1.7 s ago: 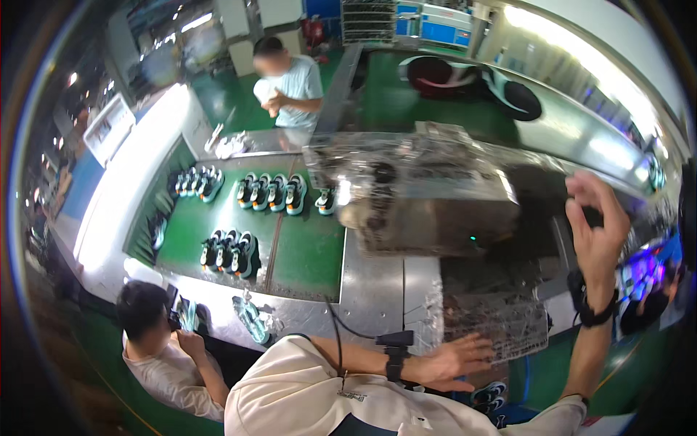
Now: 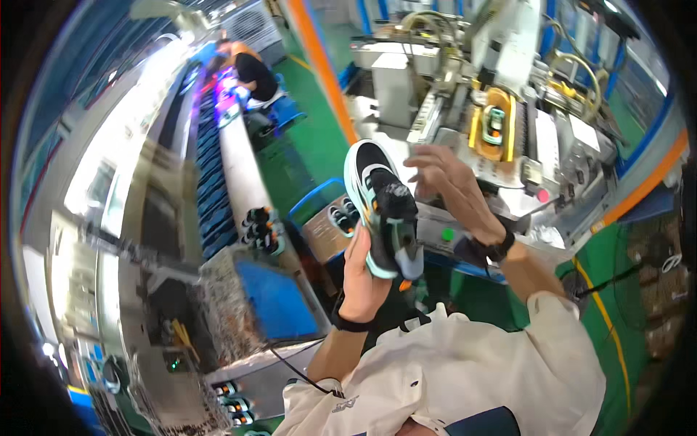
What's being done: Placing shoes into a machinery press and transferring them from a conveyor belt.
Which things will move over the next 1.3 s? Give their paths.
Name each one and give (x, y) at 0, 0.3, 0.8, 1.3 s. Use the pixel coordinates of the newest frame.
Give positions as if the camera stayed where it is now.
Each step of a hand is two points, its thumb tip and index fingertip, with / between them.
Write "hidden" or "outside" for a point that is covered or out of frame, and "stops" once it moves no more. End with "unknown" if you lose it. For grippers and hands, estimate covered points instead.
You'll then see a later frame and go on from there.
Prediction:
black and mint sneaker: (383, 207) (525, 172) (575, 177) (497, 127)
black and mint sneaker: (493, 125) (493, 125) (492, 118) (449, 149)
left hand: (351, 238)/(381, 216) (512, 166)/(497, 152) (499, 133)/(486, 123) (441, 159)/(436, 158)
right hand: (403, 172)/(393, 154) (532, 182)/(537, 168) (584, 183)/(590, 174) (500, 116)/(509, 115)

